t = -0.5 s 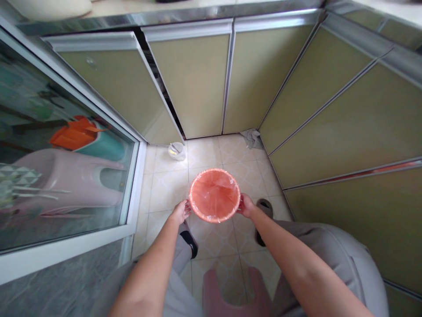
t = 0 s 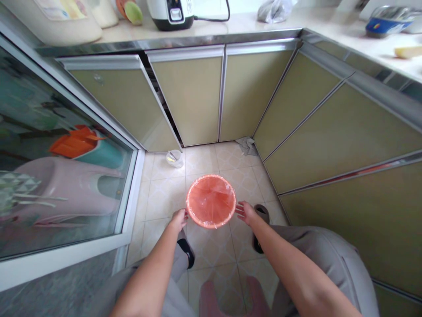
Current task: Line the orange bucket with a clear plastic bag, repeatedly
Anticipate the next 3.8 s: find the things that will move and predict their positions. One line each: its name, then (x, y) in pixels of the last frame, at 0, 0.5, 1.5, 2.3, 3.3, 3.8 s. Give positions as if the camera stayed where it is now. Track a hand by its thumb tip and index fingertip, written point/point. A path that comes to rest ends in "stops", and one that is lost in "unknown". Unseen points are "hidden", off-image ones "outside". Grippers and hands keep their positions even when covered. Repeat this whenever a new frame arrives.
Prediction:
clear plastic bag: (211, 201) (211, 201) (211, 201) (215, 202) (214, 199) (224, 198)
right hand: (240, 202)/(238, 202) (250, 182)/(255, 155) (237, 203)/(235, 205) (237, 205)/(235, 205) (241, 190)/(242, 191) (242, 170)/(245, 177)

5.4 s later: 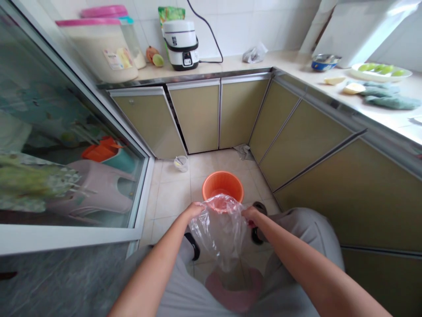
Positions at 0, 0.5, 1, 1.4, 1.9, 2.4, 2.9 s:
clear plastic bag: (220, 231) (223, 248) (224, 240) (219, 224) (215, 216) (218, 212) (227, 205)
left hand: (208, 207)/(206, 209) (206, 238)/(202, 233) (210, 216)/(210, 217) (207, 201)/(205, 202) (200, 203)/(197, 197) (201, 201)/(200, 196) (159, 177)/(173, 204)
right hand: (236, 214)/(240, 212) (235, 235)/(237, 232) (237, 201)/(237, 201) (228, 193)/(230, 192) (234, 201)/(235, 195) (238, 197)/(237, 195) (314, 182)/(295, 208)

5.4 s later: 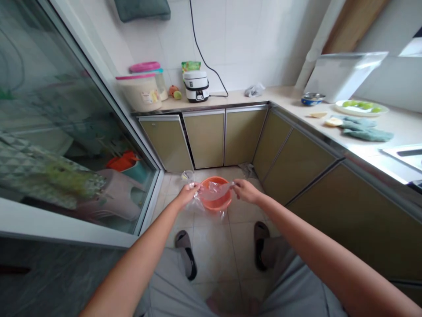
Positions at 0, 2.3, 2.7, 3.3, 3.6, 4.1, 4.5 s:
clear plastic bag: (212, 195) (211, 184) (214, 193) (215, 195) (216, 198) (216, 198) (216, 195)
left hand: (205, 185)/(202, 188) (201, 178)/(203, 179) (201, 186)/(201, 187) (199, 199)/(196, 200) (197, 204)/(195, 206) (196, 195)/(195, 198) (198, 198)/(197, 185)

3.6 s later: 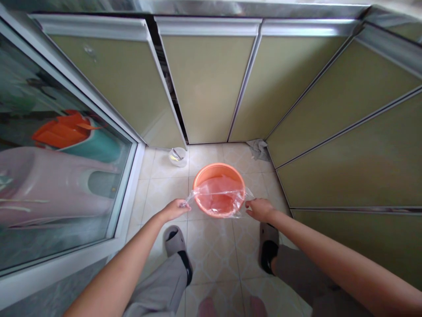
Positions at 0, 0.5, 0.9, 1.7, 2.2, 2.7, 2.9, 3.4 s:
left hand: (192, 210)/(189, 210) (189, 192)/(188, 193) (193, 199)/(191, 179) (197, 175)/(196, 178) (203, 172)/(202, 173) (204, 166)/(202, 171) (203, 173)/(200, 176) (191, 192)/(189, 191)
right hand: (248, 210)/(247, 208) (242, 197)/(237, 197) (249, 186)/(247, 177) (242, 173)/(241, 171) (240, 175)/(238, 175) (234, 167)/(234, 167) (232, 175)/(235, 175) (242, 188)/(242, 188)

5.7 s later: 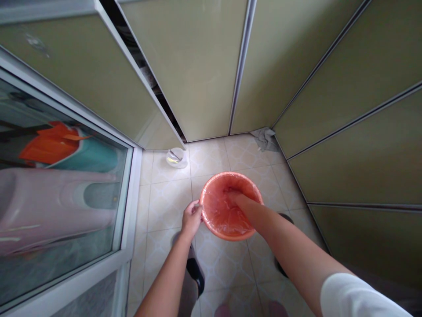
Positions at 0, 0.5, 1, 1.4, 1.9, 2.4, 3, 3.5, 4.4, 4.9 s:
clear plastic bag: (230, 206) (232, 207) (231, 205) (234, 212) (234, 212) (234, 212) (234, 212) (233, 210) (238, 226) (238, 224)
left hand: (205, 204)/(202, 201) (205, 205)/(202, 201) (204, 201)/(200, 198) (210, 225)/(207, 223) (249, 271)/(238, 237) (208, 210)/(131, 160) (195, 205)/(190, 199) (204, 210)/(202, 207) (203, 229)/(199, 224) (204, 228)/(204, 230)

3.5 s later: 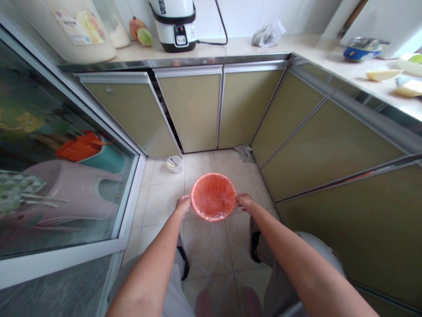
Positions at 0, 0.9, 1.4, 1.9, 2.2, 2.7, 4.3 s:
clear plastic bag: (214, 196) (218, 210) (217, 210) (215, 209) (214, 207) (216, 200) outside
left hand: (193, 198)/(192, 197) (191, 213)/(188, 211) (192, 215)/(192, 217) (188, 205)/(187, 211) (189, 196)/(189, 199) (191, 179)/(193, 175) outside
right hand: (235, 198)/(234, 199) (243, 211)/(243, 215) (236, 210)/(235, 211) (244, 205)/(246, 206) (240, 193)/(242, 193) (239, 180)/(240, 182) outside

